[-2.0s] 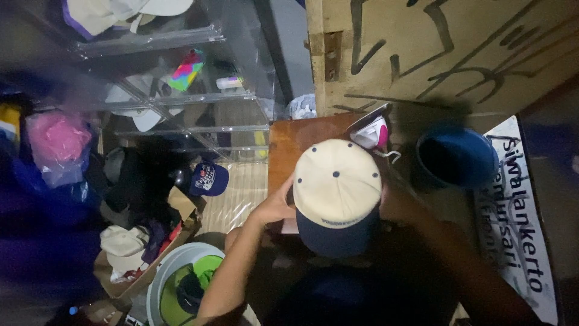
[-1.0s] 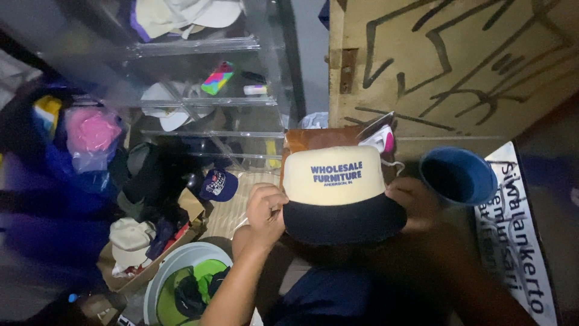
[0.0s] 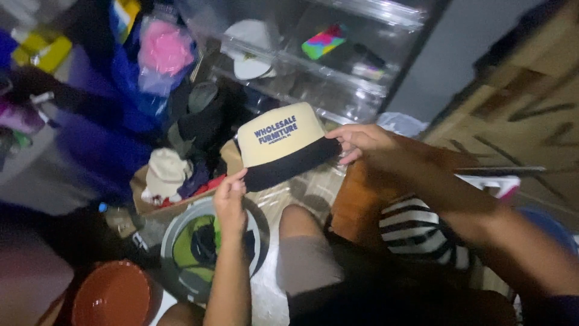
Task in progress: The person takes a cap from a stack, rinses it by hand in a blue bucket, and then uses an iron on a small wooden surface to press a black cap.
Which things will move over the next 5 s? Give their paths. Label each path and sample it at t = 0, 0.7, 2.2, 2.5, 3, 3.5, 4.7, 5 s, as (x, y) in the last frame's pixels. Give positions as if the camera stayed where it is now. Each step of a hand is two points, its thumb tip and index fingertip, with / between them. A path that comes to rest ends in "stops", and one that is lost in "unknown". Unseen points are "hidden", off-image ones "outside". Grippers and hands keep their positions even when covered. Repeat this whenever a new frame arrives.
cream cap with navy brim: (286, 145) (271, 147) (292, 171) (294, 180) (280, 160) (287, 166) (272, 160) (272, 160)
left hand: (237, 183)/(243, 172) (249, 165)/(239, 168) (221, 178)/(258, 150) (256, 183)/(260, 176) (265, 159)/(269, 160) (267, 160)/(268, 160) outside outside
right hand: (348, 138)/(334, 140) (302, 144)/(305, 143) (319, 131)/(314, 132) (315, 144)/(310, 146) (296, 135)/(298, 137) (309, 155)/(305, 150) outside outside

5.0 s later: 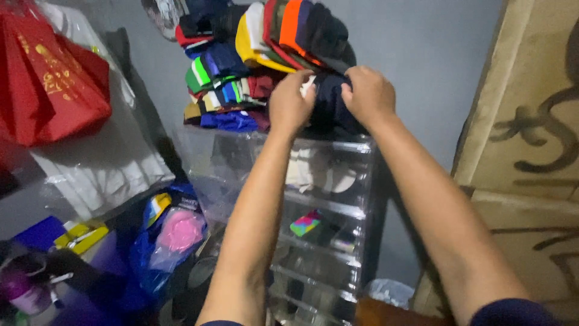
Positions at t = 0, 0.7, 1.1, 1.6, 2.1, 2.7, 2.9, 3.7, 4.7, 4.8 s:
blue cap with globe logo: (308, 25) (312, 27) (314, 19) (270, 8) (264, 5) (374, 143) (439, 264) outside outside outside
black cap: (331, 34) (351, 28) (367, 32) (332, 27) (332, 52) (332, 52) hidden hidden hidden hidden
left hand: (315, 86)/(312, 73) (323, 67)/(330, 54) (328, 49)/(329, 49) (274, 4)/outside (256, 53)/(258, 43) (320, 198)/(326, 190) (367, 292)/(373, 282) outside outside outside
right hand: (343, 83)/(346, 75) (355, 64)/(358, 68) (373, 67)/(379, 71) (352, 64)/(353, 67) (365, 98)/(362, 71) (434, 196)/(459, 167) (507, 301)/(547, 291) outside outside outside

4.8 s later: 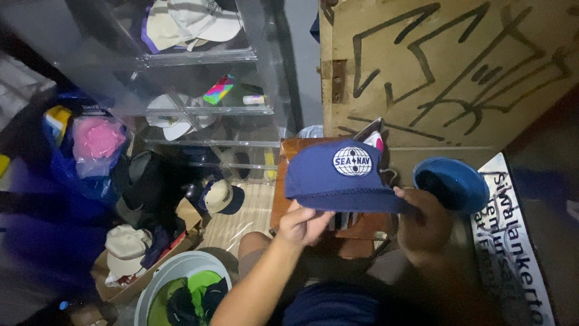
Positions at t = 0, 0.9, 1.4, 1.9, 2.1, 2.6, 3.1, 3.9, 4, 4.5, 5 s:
blue cap with globe logo: (342, 177) (335, 151) (336, 190) (336, 193) (336, 191) (335, 191) (335, 193) (338, 191) stops
left hand: (311, 206)/(317, 182) (310, 158)/(305, 159) (303, 207)/(290, 195) (307, 216)/(297, 194) (306, 214)/(299, 164) (311, 210)/(311, 162) (310, 210)/(311, 163) (302, 171)/(309, 155) (306, 172)/(308, 155) (312, 171)/(316, 165) (315, 173)/(314, 172)
right hand: (402, 200)/(400, 199) (366, 166)/(362, 161) (364, 230)/(353, 223) (365, 244)/(359, 226) (376, 213)/(375, 174) (364, 215)/(363, 170) (362, 213)/(362, 172) (370, 170)/(365, 154) (368, 171)/(365, 153) (362, 172)/(364, 157) (359, 173)/(359, 160)

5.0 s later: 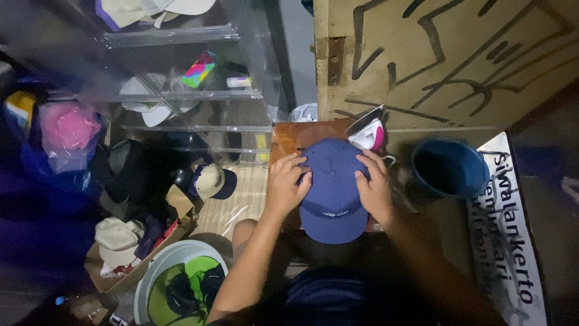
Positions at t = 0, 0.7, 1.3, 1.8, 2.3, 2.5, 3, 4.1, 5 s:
blue cap with globe logo: (334, 188) (335, 188) (334, 188) (334, 189) (334, 189) (334, 190) (332, 185) (324, 174) (318, 173)
left hand: (310, 173)/(309, 172) (317, 176)/(332, 162) (315, 176)/(324, 164) (316, 178)/(328, 165) (313, 178)/(325, 164) (314, 178)/(326, 167) (316, 175)/(316, 149) (307, 194)/(292, 163) (331, 196)/(329, 194)
right hand: (358, 172)/(359, 157) (359, 174)/(358, 157) (360, 174)/(357, 157) (358, 174)/(359, 160) (357, 175)/(361, 160) (352, 184)/(357, 159) (350, 179)/(357, 149) (367, 186)/(369, 166) (343, 192)/(341, 191)

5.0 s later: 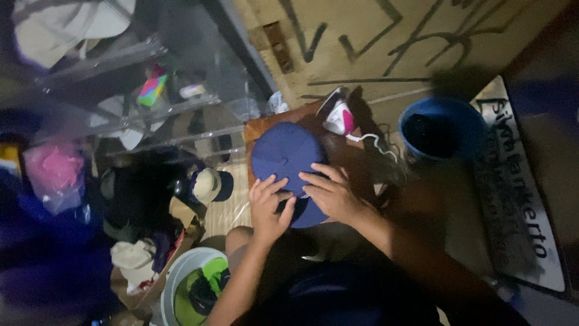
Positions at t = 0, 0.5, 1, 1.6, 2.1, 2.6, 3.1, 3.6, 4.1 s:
blue cap with globe logo: (289, 169) (286, 158) stops
black cloth: (429, 136) (429, 136) (425, 139) (422, 143) (431, 125) (441, 121) (441, 118) (448, 121) hidden
left hand: (295, 198)/(292, 196) (449, 111)/(448, 106) (426, 143)/(423, 138) (434, 135)/(428, 116) (455, 100)/(444, 107) (469, 104)/(466, 97) (471, 102)/(464, 104) (466, 107)/(469, 100) (468, 101)/(462, 113)
right hand: (307, 191)/(305, 191) (440, 117)/(443, 112) (433, 136)/(442, 141) (443, 136)/(449, 131) (448, 118)/(453, 107) (475, 112)/(457, 112) (464, 109)/(451, 114) (467, 109)/(456, 113) (461, 105)/(451, 112)

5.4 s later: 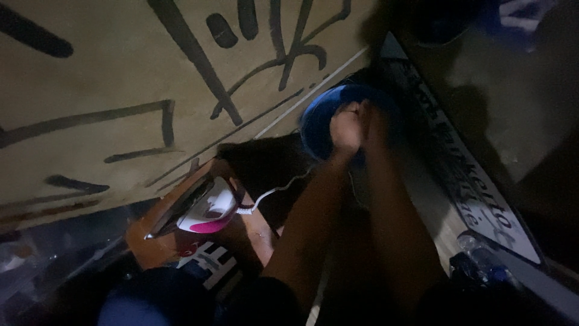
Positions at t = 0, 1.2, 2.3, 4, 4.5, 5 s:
left hand: (359, 106)/(363, 115) outside outside outside outside outside
right hand: (359, 103)/(357, 115) outside outside outside (391, 252)/(392, 241) unknown

